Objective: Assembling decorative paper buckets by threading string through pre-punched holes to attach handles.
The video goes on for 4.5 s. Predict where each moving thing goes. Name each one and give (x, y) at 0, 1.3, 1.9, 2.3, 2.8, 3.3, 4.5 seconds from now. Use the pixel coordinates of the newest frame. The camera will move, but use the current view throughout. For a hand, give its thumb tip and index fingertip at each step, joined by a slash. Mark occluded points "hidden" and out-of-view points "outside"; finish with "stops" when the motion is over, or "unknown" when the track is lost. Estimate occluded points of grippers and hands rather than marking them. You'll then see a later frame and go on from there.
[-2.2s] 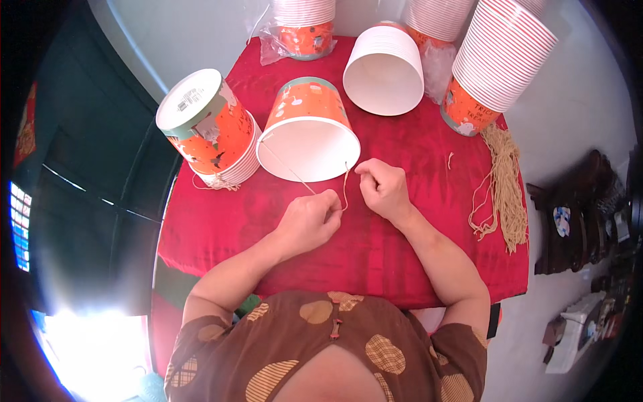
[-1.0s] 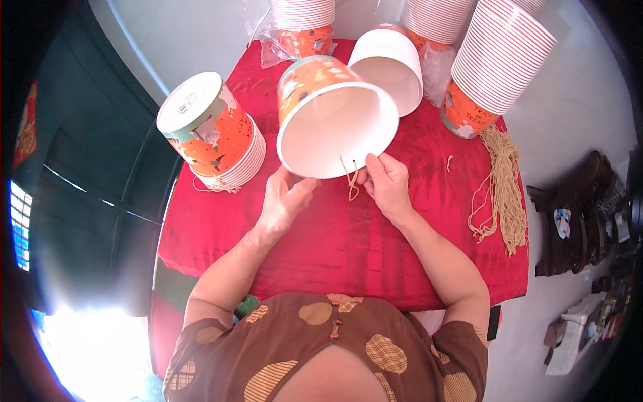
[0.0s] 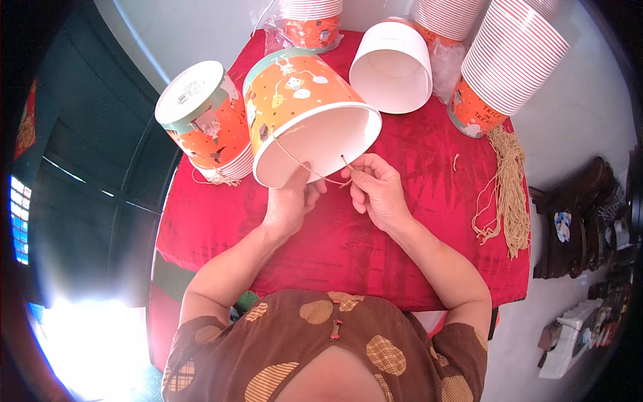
orange Halloween paper bucket: (309, 117) (305, 119) (334, 123) (329, 125) (337, 124) (337, 129) (387, 141)
tan twine handle string: (330, 180) (343, 188) (346, 182) (343, 185) (345, 182) (340, 189) (378, 188)
left hand: (307, 163)/(316, 168) (303, 161)/(312, 164) (333, 178)/(339, 186) (334, 179)/(338, 186) (333, 179)/(331, 185) (335, 186)/(330, 197) (336, 180)/(336, 183)
right hand: (355, 169)/(351, 165) (369, 163)/(353, 170) (361, 165)/(360, 187) (353, 171)/(352, 192) (348, 179)/(347, 194) (343, 202)/(345, 209) (343, 202)/(339, 206)

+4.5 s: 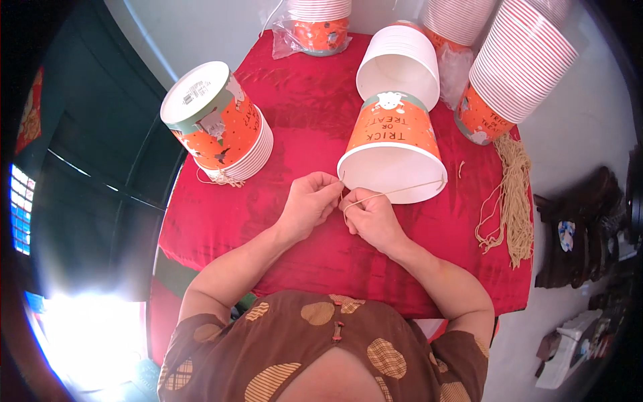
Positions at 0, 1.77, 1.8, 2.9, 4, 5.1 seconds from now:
orange Halloween paper bucket: (393, 147) (392, 155) (391, 155) (344, 127) (355, 139) (356, 146)
tan twine handle string: (382, 194) (384, 204) (384, 204) (352, 169) (372, 182) (360, 185)
left hand: (340, 184)/(340, 188) (334, 187)/(332, 178) (336, 190)/(333, 181) (315, 164)/(321, 178) (153, 388)/(208, 392) (321, 154)/(318, 134)
right hand: (346, 207)/(342, 211) (342, 214)/(337, 221) (341, 215)/(337, 221) (384, 160)/(390, 158) (398, 158)/(401, 167) (409, 145)/(410, 141)

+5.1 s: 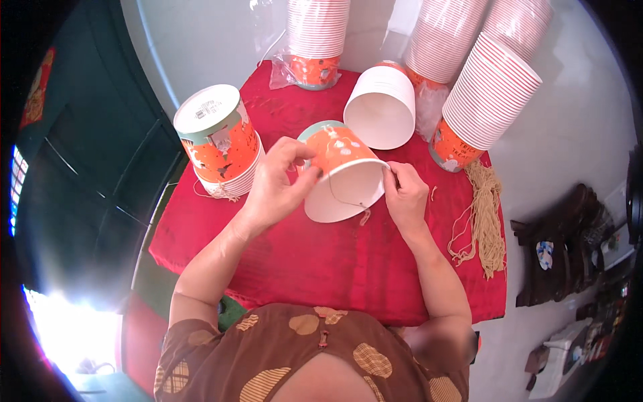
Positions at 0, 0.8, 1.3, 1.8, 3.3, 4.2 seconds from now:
orange Halloween paper bucket: (342, 169) (346, 164) (345, 165) (342, 209) (355, 173) (360, 177)
tan twine handle string: (344, 202) (349, 191) (354, 189) (376, 185) (381, 151) (338, 154)
left hand: (312, 173)/(311, 156) (333, 204)/(325, 195) (324, 201)/(317, 198) (327, 159)/(331, 151) (340, 184)/(344, 174) (320, 148)/(323, 141)
right hand: (387, 170)/(388, 167) (364, 182)/(353, 181) (363, 164)/(362, 173) (353, 162)/(352, 166) (356, 187)/(355, 192) (347, 159)/(342, 154)

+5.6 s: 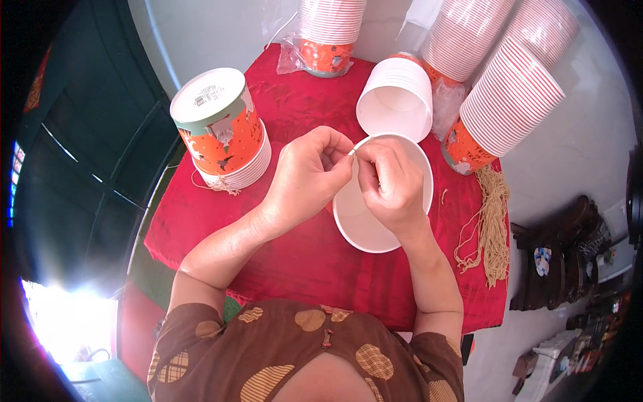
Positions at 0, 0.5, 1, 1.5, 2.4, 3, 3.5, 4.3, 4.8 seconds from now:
orange Halloween paper bucket: (380, 196) (378, 194) (379, 195) (379, 196) (380, 194) (399, 138) (364, 161) (367, 170) (367, 169)
tan twine handle string: (357, 161) (355, 164) (356, 163) (357, 160) (355, 156) (417, 157) (389, 182) (391, 191) (390, 199)
right hand: (363, 160)/(366, 154) (362, 160)/(364, 153) (363, 160)/(365, 154) (361, 163)/(365, 155) (358, 164)/(363, 157) (363, 158)/(362, 155) (341, 202)/(341, 199) (349, 223)/(349, 218) (348, 222)/(346, 216)

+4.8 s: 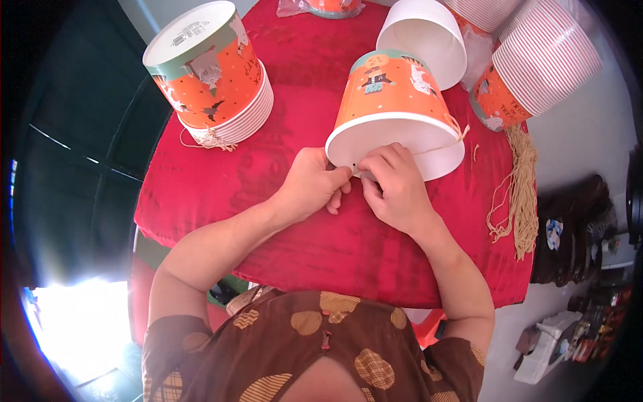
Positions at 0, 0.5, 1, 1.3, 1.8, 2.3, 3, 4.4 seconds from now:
orange Halloween paper bucket: (394, 115) (380, 108) (380, 100) (379, 99) (387, 98) (390, 99) (377, 103) (394, 107)
tan twine handle string: (422, 152) (408, 115) (406, 125) (405, 128) (410, 131) (414, 134) (395, 122) (416, 138)

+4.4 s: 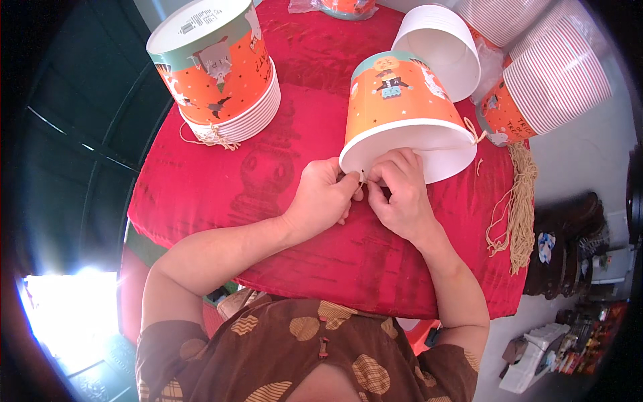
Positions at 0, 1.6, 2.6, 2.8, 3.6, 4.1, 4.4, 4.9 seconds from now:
right hand: (377, 182)/(380, 180) (378, 183)/(379, 179) (382, 185)/(382, 180) (381, 186)/(384, 180) (382, 180)/(385, 178) (389, 171)/(390, 170) (389, 171)/(391, 167) (388, 177)/(385, 154)

